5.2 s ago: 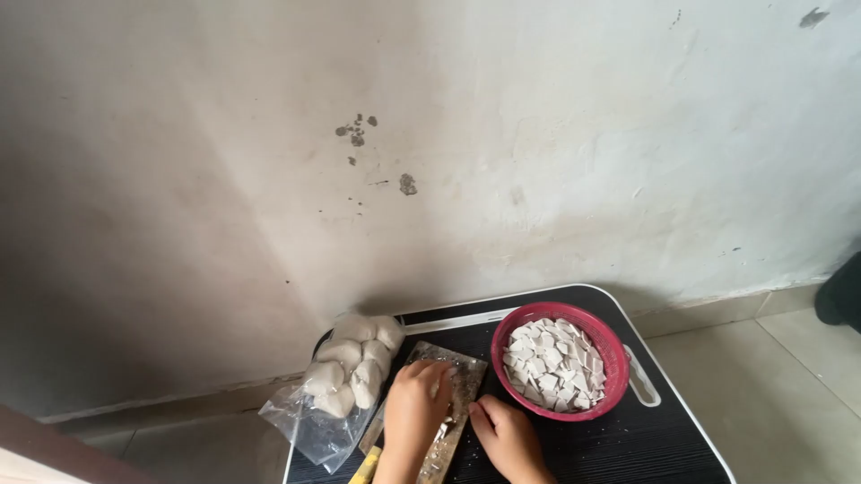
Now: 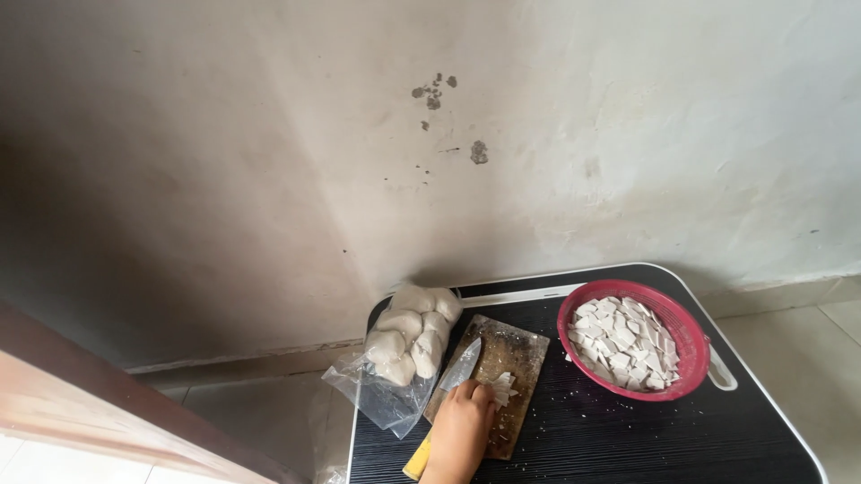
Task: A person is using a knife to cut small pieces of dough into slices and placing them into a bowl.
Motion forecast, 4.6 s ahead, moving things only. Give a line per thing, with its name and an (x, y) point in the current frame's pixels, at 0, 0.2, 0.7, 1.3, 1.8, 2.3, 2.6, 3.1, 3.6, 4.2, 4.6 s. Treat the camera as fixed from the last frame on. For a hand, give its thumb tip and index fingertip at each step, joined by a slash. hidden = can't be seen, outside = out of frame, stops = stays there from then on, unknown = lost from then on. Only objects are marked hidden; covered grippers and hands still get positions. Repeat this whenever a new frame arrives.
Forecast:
white dough slice: hidden hidden (502, 374) (613, 339) hidden hidden hidden hidden hidden hidden hidden
white dough slice: hidden hidden hidden hidden hidden hidden hidden hidden (598, 333) (585, 321) hidden
left hand: (492, 404)/(487, 400) (488, 404)/(482, 404) (518, 366)/(518, 358) (614, 342)/(616, 334) (525, 369)/(524, 359) (496, 411)/(490, 404) (494, 413)/(489, 402) (501, 406)/(500, 401) (607, 340)/(608, 333) (588, 328)/(589, 315) (496, 376)/(494, 374)
right hand: (787, 455)/(777, 457) (743, 431)/(734, 433) (568, 405)/(567, 416) (561, 419)/(575, 432) (558, 413)/(565, 423) (557, 410)/(560, 425) (555, 409)/(557, 423) (557, 410)/(560, 423) (544, 417)/(557, 428) (543, 419)/(555, 431) (555, 412)/(557, 423)

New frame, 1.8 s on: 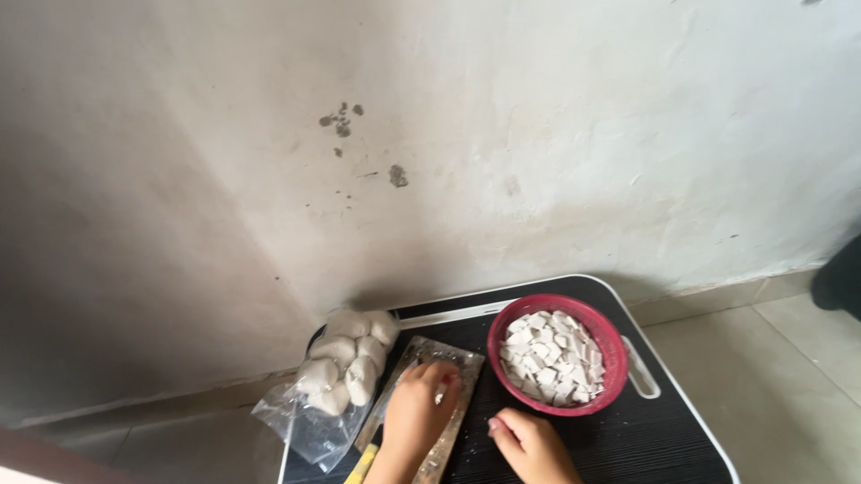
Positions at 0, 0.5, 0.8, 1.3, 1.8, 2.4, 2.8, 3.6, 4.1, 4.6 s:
left hand: (455, 383)/(455, 373) (435, 427)/(428, 421) (434, 430)/(427, 419) (438, 422)/(436, 417) (534, 349)/(535, 343) (519, 338)/(520, 325) (431, 392)/(430, 389) (423, 426)/(418, 420) (512, 375)/(508, 363) (546, 327)/(540, 333)
right hand: (492, 425)/(499, 435) (491, 422)/(495, 437) (489, 422)/(492, 436) (491, 422)/(495, 435) (484, 430)/(497, 441) (485, 432)/(496, 443) (491, 425)/(495, 435) (491, 428)/(491, 435) (486, 439)/(491, 444) (484, 448)/(477, 424)

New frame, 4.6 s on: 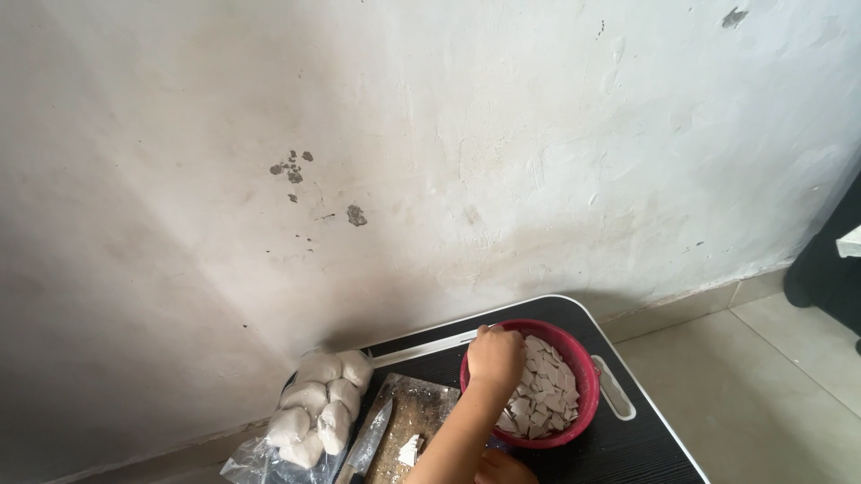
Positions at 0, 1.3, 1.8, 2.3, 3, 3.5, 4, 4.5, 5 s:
white dough slice: hidden (409, 454) (436, 407) (503, 367) hidden hidden hidden hidden hidden
white dough slice: hidden hidden hidden hidden (403, 444) (400, 442) (393, 462) (510, 351) (492, 351)
left hand: (519, 348)/(514, 354) (413, 459)/(398, 455) (441, 411)/(431, 400) (503, 379)/(501, 382) (366, 463)/(354, 471) (345, 459)/(342, 459) (332, 468)/(333, 465) stops
right hand: (468, 479)/(460, 454) (461, 466)/(467, 475) (460, 469)/(466, 476) (465, 476)/(476, 482) (447, 462)/(443, 457) (410, 459)/(401, 448) (394, 468)/(399, 466) (515, 356)/(514, 352) (498, 357)/(497, 352)

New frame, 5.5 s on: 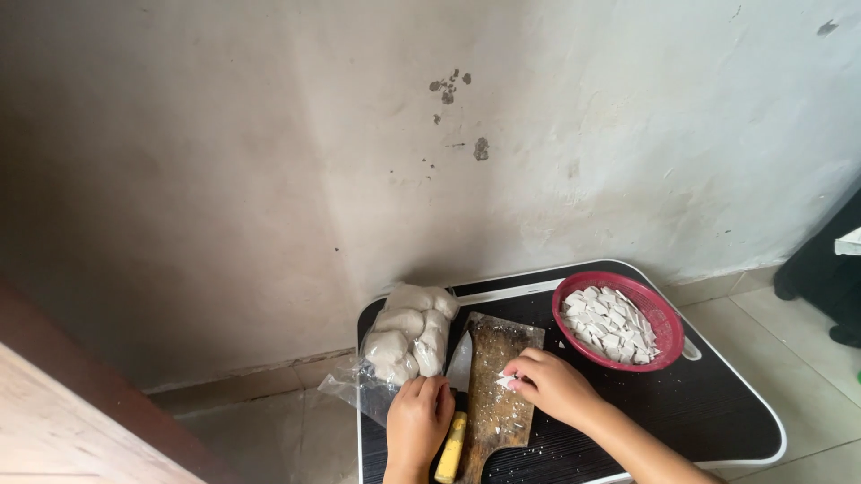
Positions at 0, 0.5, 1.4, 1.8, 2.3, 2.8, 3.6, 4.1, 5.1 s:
white dough slice: (507, 382) (502, 379) (608, 297) hidden hidden hidden hidden hidden hidden
white dough slice: hidden hidden (510, 373) (510, 373) (508, 373) (518, 381) (638, 325) hidden hidden
right hand: (513, 385)/(506, 377) (507, 389)/(509, 387) (612, 307)/(607, 306) (559, 321)/(554, 315) (516, 381)/(510, 362) (521, 385)/(523, 382) (643, 324)/(639, 324) (636, 317)/(634, 315) (506, 388)/(505, 372)

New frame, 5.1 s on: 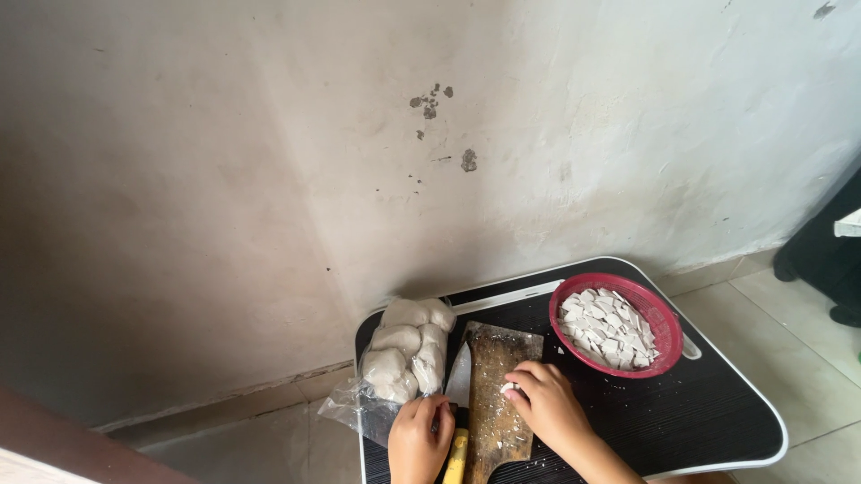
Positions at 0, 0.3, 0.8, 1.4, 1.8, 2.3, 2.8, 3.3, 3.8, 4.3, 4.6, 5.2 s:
white dough slice: (507, 389) (503, 393) (504, 386) (509, 378) (509, 374) (595, 314) hidden hidden hidden hidden hidden hidden
white dough slice: hidden hidden hidden hidden hidden (514, 374) (514, 374) (514, 374) (514, 374) (511, 375) (522, 399) (518, 395)
right hand: (509, 394)/(508, 378) (506, 397)/(505, 385) (507, 387)/(505, 380) (516, 377)/(510, 368) (514, 375)/(510, 367) (597, 320)/(590, 308) (627, 304)/(622, 292) (522, 373)/(518, 353) (524, 377)/(526, 374) (511, 374)/(516, 374) (521, 399)/(526, 401) (519, 396)/(524, 398)

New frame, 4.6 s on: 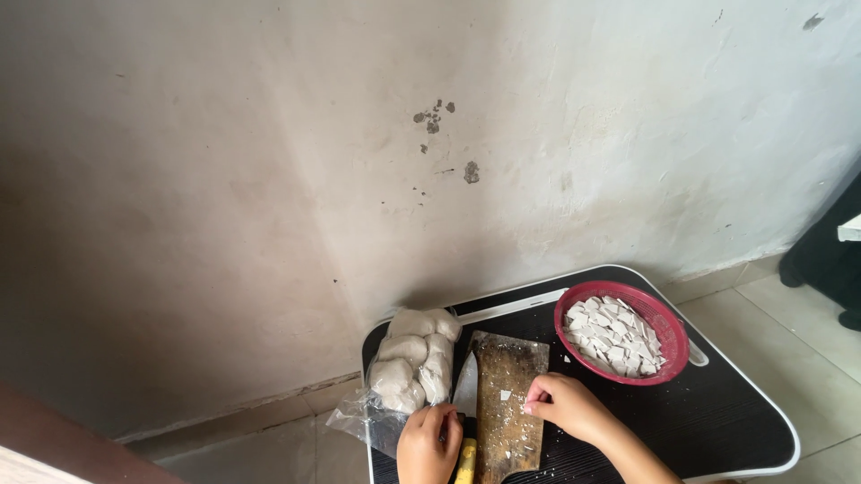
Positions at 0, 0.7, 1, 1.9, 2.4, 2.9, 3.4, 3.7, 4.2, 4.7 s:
white dough slice: (504, 395) (504, 395) (504, 395) (501, 398) (499, 404) (611, 316) hidden hidden hidden hidden
left hand: (452, 415)/(453, 412) (451, 416)/(451, 412) (451, 415)/(451, 410) (451, 419)/(453, 412) (450, 418)/(453, 412) (442, 416)/(443, 407) (444, 415)/(445, 406) (445, 415)/(446, 407) (433, 411)/(437, 403) (411, 453)/(410, 442)
right hand: (527, 408)/(532, 409) (525, 405)/(530, 407) (531, 401)/(534, 403) (501, 397)/(509, 397) (499, 405)/(508, 402) (609, 317)/(606, 310) (607, 341)/(597, 327) (572, 395)/(561, 387) (561, 406)/(551, 399) (557, 408)/(545, 402)

